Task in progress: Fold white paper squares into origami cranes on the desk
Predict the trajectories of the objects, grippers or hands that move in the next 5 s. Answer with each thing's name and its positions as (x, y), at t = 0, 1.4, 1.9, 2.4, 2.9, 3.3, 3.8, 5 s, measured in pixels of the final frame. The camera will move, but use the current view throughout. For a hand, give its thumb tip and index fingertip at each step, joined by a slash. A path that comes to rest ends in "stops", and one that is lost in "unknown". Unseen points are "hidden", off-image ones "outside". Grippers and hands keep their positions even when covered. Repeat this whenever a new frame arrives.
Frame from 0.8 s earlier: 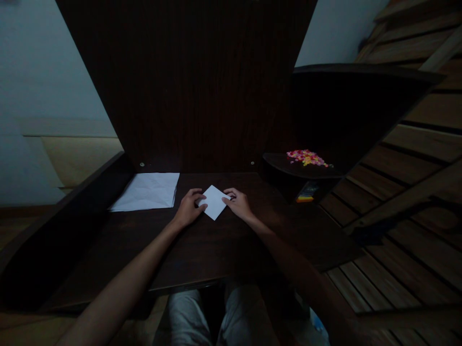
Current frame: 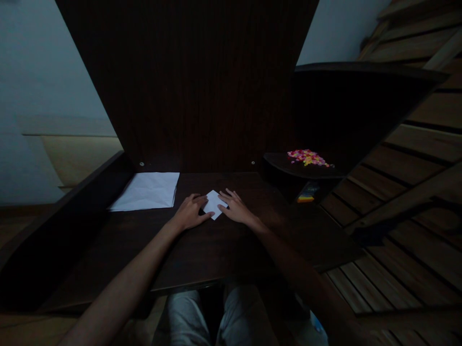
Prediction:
left hand: (213, 214)/(210, 200) (215, 218)/(208, 198) (214, 218)/(206, 196) (210, 209)/(207, 196) (202, 206)/(205, 194) (202, 204)/(205, 194) (198, 205)/(207, 198) (198, 205)/(207, 204)
right hand: (218, 207)/(215, 196) (221, 204)/(220, 196) (222, 203)/(221, 197) (222, 204)/(215, 199) (220, 206)/(215, 199) (220, 206)/(214, 199) (218, 209)/(210, 203) (216, 212)/(208, 207)

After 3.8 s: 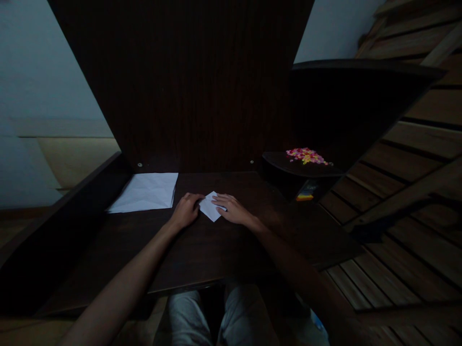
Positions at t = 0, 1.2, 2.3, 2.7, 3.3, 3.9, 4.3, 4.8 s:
left hand: (197, 206)/(206, 198) (197, 205)/(206, 204) (213, 221)/(212, 202) (210, 214)/(209, 201) (210, 214)/(211, 202) (212, 215)/(212, 201) stops
right hand: (217, 209)/(209, 203) (215, 212)/(207, 207) (219, 207)/(211, 202) (228, 204)/(215, 199) (222, 200)/(216, 196) (219, 200)/(217, 196) (223, 202)/(219, 195) (223, 201)/(218, 199)

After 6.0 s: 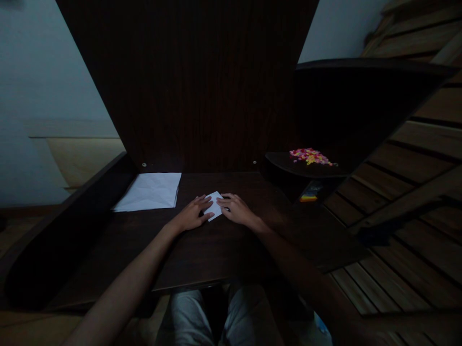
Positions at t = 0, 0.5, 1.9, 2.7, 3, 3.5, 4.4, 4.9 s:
left hand: (214, 215)/(215, 202) (214, 219)/(218, 202) (213, 216)/(216, 203) (213, 208)/(218, 204) (212, 208)/(217, 205) (211, 203)/(214, 199) (209, 194)/(211, 206) (214, 204)/(214, 204)
right hand: (221, 208)/(214, 204) (219, 209)/(213, 199) (229, 205)/(218, 195) (228, 204)/(217, 200) (222, 206)/(216, 204) (223, 197)/(220, 192) (222, 202)/(220, 196) (225, 197)/(219, 193)

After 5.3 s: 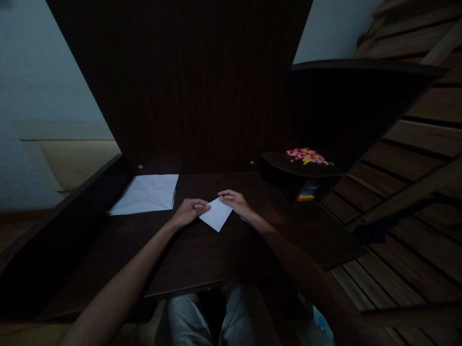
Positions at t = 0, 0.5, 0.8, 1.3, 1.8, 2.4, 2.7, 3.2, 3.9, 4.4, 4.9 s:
folded white origami paper: (217, 213) (218, 214) (211, 198) (210, 198) (212, 200) (214, 203) (211, 198) (214, 199) (212, 206) (214, 208) (215, 211)
left hand: (213, 208)/(212, 208) (214, 210)/(212, 210) (207, 199)/(204, 199) (207, 202)/(202, 192) (210, 207)/(206, 193) (215, 213)/(213, 204) (215, 210)/(211, 201) (216, 219)/(214, 201) (213, 201)/(213, 203) (213, 203)/(214, 202) (210, 204)/(214, 199)
right hand: (219, 200)/(218, 196) (219, 200)/(220, 195) (220, 198)/(221, 184) (219, 207)/(216, 199) (219, 199)/(220, 197) (220, 198)/(223, 189) (218, 199)/(220, 199) (222, 193)/(220, 202) (217, 202)/(216, 203) stops

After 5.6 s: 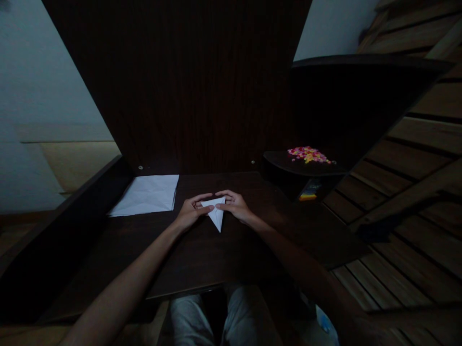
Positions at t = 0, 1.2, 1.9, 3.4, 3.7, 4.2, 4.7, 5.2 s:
left hand: (215, 209)/(213, 195) (216, 210)/(212, 201) (211, 199)/(212, 199) stops
right hand: (216, 207)/(216, 196) (218, 201)/(214, 199) (219, 198)/(217, 197) (218, 201)/(218, 204) (218, 201)/(217, 202) (218, 202)/(218, 192) (219, 200)/(219, 192) (224, 203)/(219, 194)

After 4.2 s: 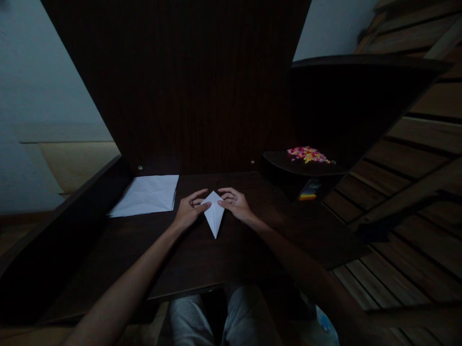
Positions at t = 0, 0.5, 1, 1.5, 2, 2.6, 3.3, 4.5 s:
folded white origami paper: (214, 211) (215, 212) (214, 211) (213, 210) (211, 209) (210, 211) (213, 208) (215, 201)
left hand: (213, 204)/(208, 189) (213, 204)/(211, 196) (211, 201)/(210, 197) (209, 199)/(207, 196) (208, 198)/(206, 195) (208, 197)/(206, 195) (206, 198)/(205, 196) (210, 201)/(206, 204)
right hand: (218, 202)/(218, 192) (219, 200)/(219, 192) (224, 203)/(219, 195) (224, 207)/(218, 197) (219, 203)/(217, 196) (218, 210)/(220, 209) (219, 199)/(222, 201) (225, 193)/(227, 196)

